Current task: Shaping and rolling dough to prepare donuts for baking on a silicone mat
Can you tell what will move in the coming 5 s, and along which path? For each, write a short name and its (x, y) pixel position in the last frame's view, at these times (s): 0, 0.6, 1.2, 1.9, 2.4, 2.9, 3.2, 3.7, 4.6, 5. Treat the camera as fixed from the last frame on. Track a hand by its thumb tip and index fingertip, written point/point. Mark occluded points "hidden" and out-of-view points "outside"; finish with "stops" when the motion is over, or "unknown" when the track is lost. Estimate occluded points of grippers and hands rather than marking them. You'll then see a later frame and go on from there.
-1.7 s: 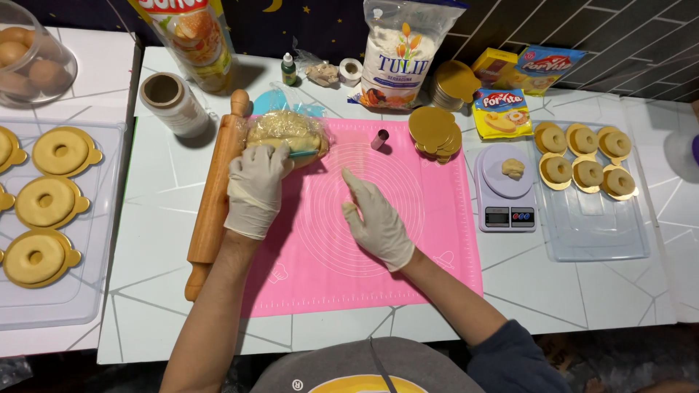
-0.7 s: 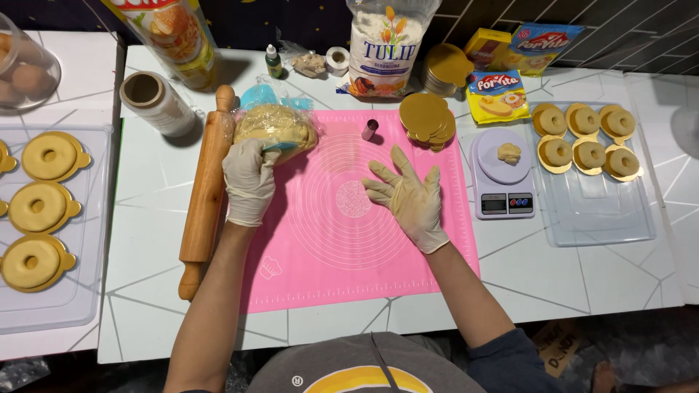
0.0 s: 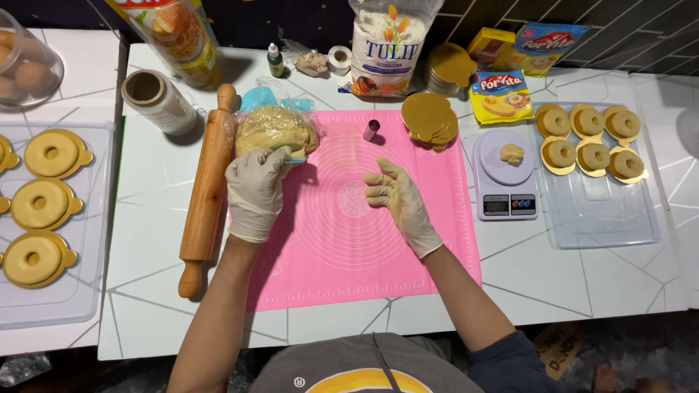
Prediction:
blue plastic dough scraper: (293, 160) (281, 145) (268, 174) (347, 179) (357, 170) (273, 154) (262, 147) (282, 155) (352, 181) (348, 182)
left hand: (288, 157)/(280, 159) (274, 150)/(270, 149) (238, 171)/(251, 153) (285, 164)/(278, 153) (329, 202)/(296, 165) (322, 202)/(288, 172) (321, 201)/(288, 172) (294, 189)/(258, 165) (308, 186)/(279, 196) (305, 183)/(256, 174)
right hand: (397, 170)/(377, 160) (350, 204)/(343, 184) (289, 178)/(275, 168) (359, 192)/(358, 180) (367, 179)/(375, 168) (294, 157)/(274, 137) (283, 153)/(257, 128) (317, 168)/(288, 146) (353, 192)/(366, 171) (347, 193)/(361, 172)

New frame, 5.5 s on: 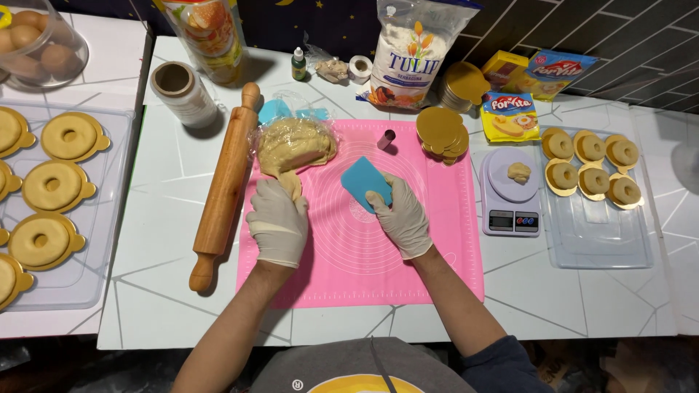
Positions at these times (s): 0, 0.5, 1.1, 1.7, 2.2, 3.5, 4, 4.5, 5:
blue plastic dough scraper: (366, 183) (366, 183) (363, 183) (376, 175) (329, 158) (399, 183) (424, 185) (307, 144) (352, 130)
large dough mound: (295, 145) (298, 128) stops
clear plastic wrap sheet: (293, 132) (293, 132) (312, 114) (302, 112) stops
oblong dough piece: (289, 186) hidden hidden (288, 161) (281, 166) (276, 157) (359, 200) (353, 202) (351, 208)
left hand: (307, 199)/(275, 193) (302, 157)/(264, 148) (335, 149)/(334, 104) (318, 165)/(273, 134) (296, 173)/(270, 177) (297, 160)/(277, 157) (349, 195)/(342, 180) (293, 155)/(294, 150) (333, 136)/(336, 127)
right hand: (368, 195)/(383, 178) (367, 193)/(381, 177) (365, 194)/(379, 175) (380, 186)/(391, 175) (334, 168)/(338, 152) (400, 189)/(410, 167) (446, 186)/(451, 170) (357, 204)/(371, 165) (342, 223)/(349, 194)

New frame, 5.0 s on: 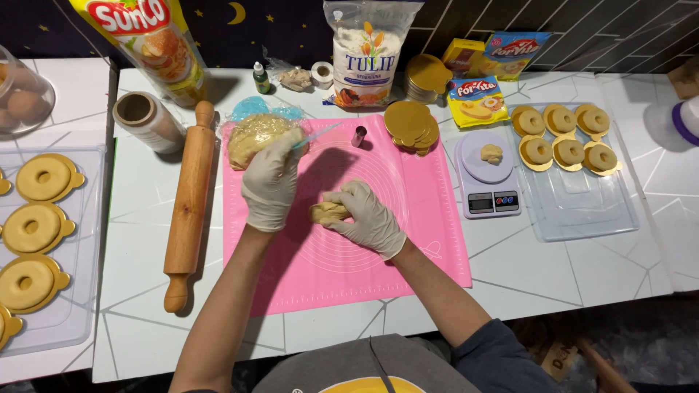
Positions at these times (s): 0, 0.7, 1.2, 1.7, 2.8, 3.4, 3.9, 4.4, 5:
blue plastic dough scraper: (315, 135) (320, 125) (320, 125) (320, 125) (320, 125) (320, 125) (324, 123) (391, 171) (342, 198)
clear plastic wrap sheet: (262, 127) (274, 124) (288, 148) (292, 147) (284, 151) stops
oblong dough piece: (329, 212) (328, 212) (329, 212) (329, 213) (348, 203) (354, 210) (352, 211) (350, 211) (335, 216)
left hand: (297, 144)/(297, 134) (261, 112)/(217, 96) (302, 191)/(299, 171) (289, 157)/(248, 107) (334, 210)/(339, 195) (346, 225)/(337, 208) (348, 227)/(329, 213) (323, 196)/(317, 175) (333, 227)/(328, 212)
right hand: (322, 227)/(325, 198) (323, 226)/(326, 198) (324, 225)/(327, 198) (324, 226)/(326, 197) (355, 215)/(350, 197) (338, 148)/(340, 116) (332, 127)/(337, 112) (403, 160)/(391, 152) (344, 198)/(351, 183)

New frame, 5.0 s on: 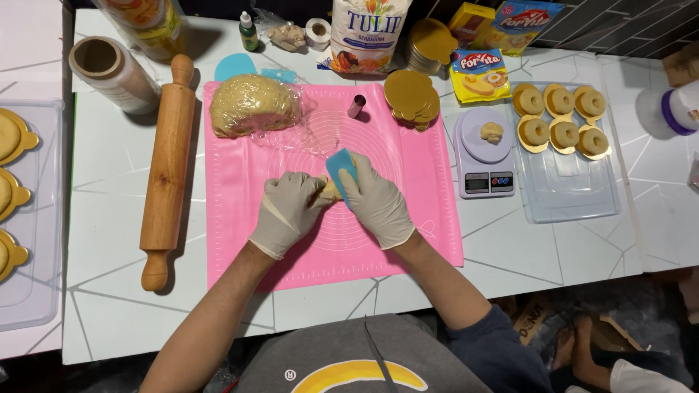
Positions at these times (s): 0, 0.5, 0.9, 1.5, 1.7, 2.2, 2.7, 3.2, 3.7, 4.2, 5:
blue plastic dough scraper: (342, 172) (329, 155) (388, 149) (398, 154) stops
oblong dough piece: (330, 191) (326, 190) (353, 183) (347, 187) (351, 200) (406, 158) (430, 160) (345, 194) (371, 193) (365, 195) (342, 182)
small dough piece: hidden hidden (313, 176) (292, 156) (294, 155) (290, 158) (294, 157) (321, 198) (489, 124) (476, 127) (476, 127)
left hand: (326, 203)/(321, 187) (331, 201)/(323, 188) (320, 181)/(312, 175) (268, 156)/(272, 132) (283, 153)/(295, 137) (300, 162)/(286, 150) (304, 156)/(294, 157) (347, 200)/(333, 164) (366, 221)/(371, 187) (361, 209)/(361, 176) (355, 198)/(341, 190)
right hand: (342, 173)/(349, 156) (334, 166)/(343, 155) (388, 140)/(399, 131) (336, 202)/(346, 177) (338, 204)/(350, 195) (407, 153)/(414, 132) (422, 161)/(426, 141) (354, 204)/(351, 180) (486, 128)/(503, 120) (549, 129)/(553, 117) (491, 114)/(519, 103)

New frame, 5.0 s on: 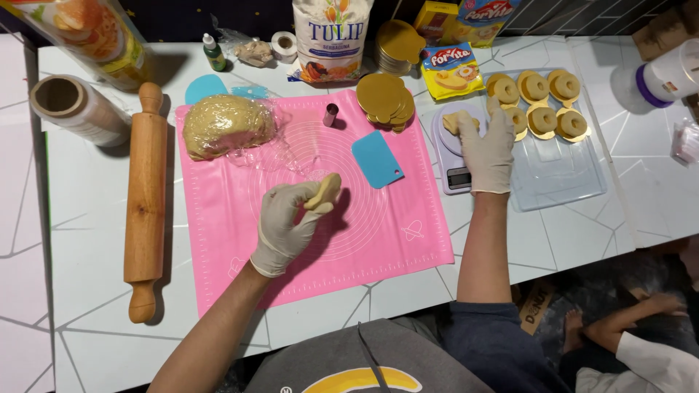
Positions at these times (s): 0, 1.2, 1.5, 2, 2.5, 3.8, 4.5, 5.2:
clear plastic wrap sheet: (252, 136) (240, 134) (242, 126) (239, 135) (240, 138) (258, 136) (264, 134) (255, 135)
oblong dough piece: (323, 193) (204, 166) (245, 162) (237, 150) (247, 148) (247, 148) hidden hidden
left hand: (336, 209)/(322, 202) (202, 169)/(191, 149) (254, 165)/(243, 149) (218, 151)/(173, 132) (210, 176)/(207, 174) (245, 157)/(224, 150) (296, 171)/(282, 127) (267, 171)/(241, 137)
right hand: (464, 110)/(491, 97) (261, 157)/(269, 157) (265, 138)/(269, 136) (258, 170)/(258, 158) (259, 172)/(266, 157) (353, 186)/(351, 181) (340, 207)/(333, 199) (337, 203)/(332, 200)

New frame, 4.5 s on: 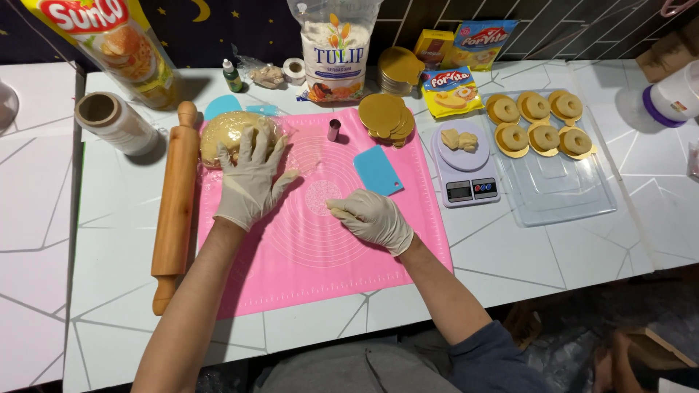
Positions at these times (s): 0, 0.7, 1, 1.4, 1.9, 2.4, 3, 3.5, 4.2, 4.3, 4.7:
small round dough lump: (467, 142) (467, 142) (467, 142) (467, 142) (467, 142) (467, 142) (455, 135) (468, 139) (453, 130) (425, 136) (313, 196)
left hand: (296, 176)/(286, 137) (271, 177)/(248, 145) (270, 177)/(249, 148) (271, 177)/(249, 147) (265, 188)/(233, 152) (257, 183)/(232, 152) (257, 179)/(256, 161) (310, 200)/(299, 168) (287, 179)/(285, 163) (285, 182)/(284, 166) (304, 196)/(300, 174)
right hand: (336, 210)/(330, 202) (333, 207)/(329, 203) (334, 209)/(328, 205) (335, 209)/(329, 205) (325, 218)/(322, 195) (381, 172)/(383, 155) (440, 134)/(454, 130) (461, 133)/(460, 133) (456, 122)/(460, 115) (428, 128)/(429, 121) (314, 187)/(312, 178)

